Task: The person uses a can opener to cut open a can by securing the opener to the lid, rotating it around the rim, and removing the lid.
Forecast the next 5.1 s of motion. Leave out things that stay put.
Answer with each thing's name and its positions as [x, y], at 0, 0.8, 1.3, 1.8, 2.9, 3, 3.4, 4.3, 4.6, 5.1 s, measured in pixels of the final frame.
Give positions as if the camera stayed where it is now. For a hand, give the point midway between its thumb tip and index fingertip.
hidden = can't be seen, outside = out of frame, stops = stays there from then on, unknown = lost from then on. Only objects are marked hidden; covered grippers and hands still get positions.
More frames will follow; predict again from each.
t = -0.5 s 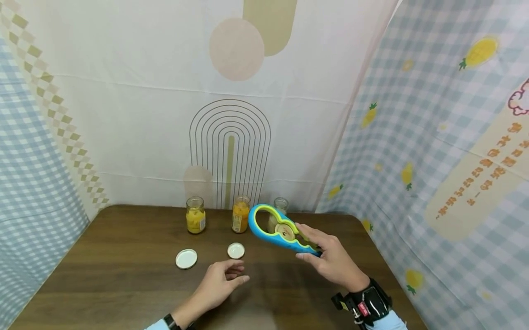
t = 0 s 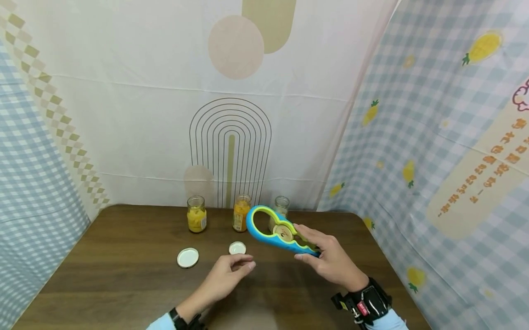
blue and green jar opener: [282, 232] [268, 240] [270, 243] [274, 242] [302, 227] stops
small gold jar lid with white inside: [283, 233] [270, 241] [272, 244] [275, 243] [252, 261] [255, 263] [272, 278] [277, 257] [279, 251] [278, 250]
left hand: [258, 260] [272, 234] [273, 235] [275, 236] [261, 262] [263, 265] [275, 284] [283, 261] [284, 253] [284, 252]
right hand: [295, 240] [283, 247] [285, 250] [288, 249] [315, 237] [315, 236] [316, 235] [314, 238] stops

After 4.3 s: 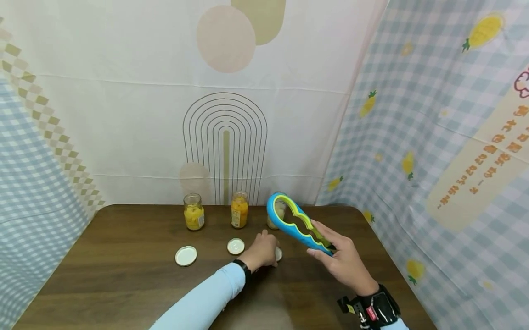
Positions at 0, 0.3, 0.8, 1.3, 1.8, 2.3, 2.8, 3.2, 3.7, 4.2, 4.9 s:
blue and green jar opener: [298, 225] [297, 224] [297, 224] [302, 221] [315, 221] [319, 225] [318, 231] [321, 242] stops
left hand: [282, 257] [283, 249] [283, 248] [282, 247] [278, 246] [251, 270] [235, 268] [232, 268] [225, 264] [225, 267] [223, 268]
right hand: [312, 234] [310, 234] [309, 233] [313, 230] [324, 230] [327, 233] [327, 240] [327, 248] [321, 249] stops

